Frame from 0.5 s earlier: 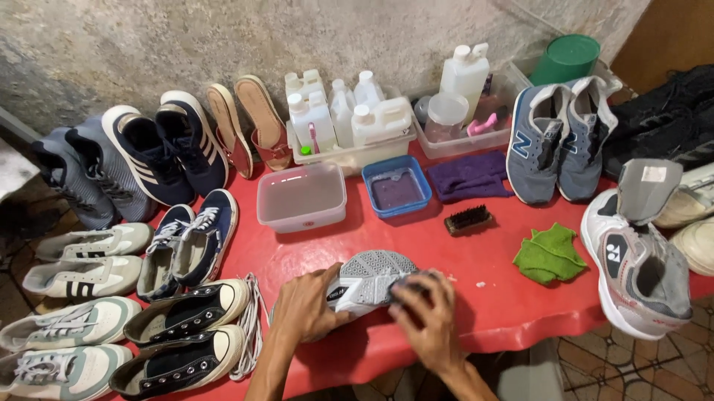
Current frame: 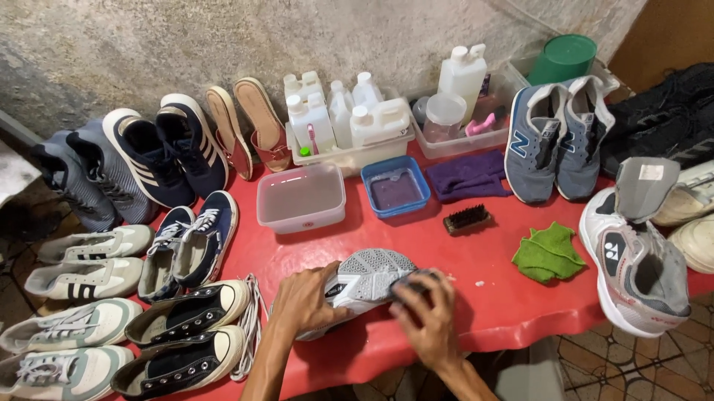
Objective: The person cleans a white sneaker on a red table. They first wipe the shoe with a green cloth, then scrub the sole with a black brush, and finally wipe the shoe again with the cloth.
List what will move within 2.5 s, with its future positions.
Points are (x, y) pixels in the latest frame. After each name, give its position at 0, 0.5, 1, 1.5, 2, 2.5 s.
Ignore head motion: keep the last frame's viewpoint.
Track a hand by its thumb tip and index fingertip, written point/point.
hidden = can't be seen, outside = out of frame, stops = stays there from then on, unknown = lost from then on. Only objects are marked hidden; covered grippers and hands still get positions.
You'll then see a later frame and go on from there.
white sneaker with gray sole: (350, 287) (352, 299) stops
black scrub brush: (413, 287) (407, 294) (386, 302) (372, 307) (382, 302) (398, 306)
left hand: (350, 309)/(336, 258) (350, 325)/(339, 271) (356, 329)/(339, 275) stops
right hand: (399, 298)/(403, 280) (393, 299)/(395, 283) (375, 308)/(377, 292) (358, 321)/(360, 303) (361, 319)/(364, 298) (376, 326)/(378, 303)

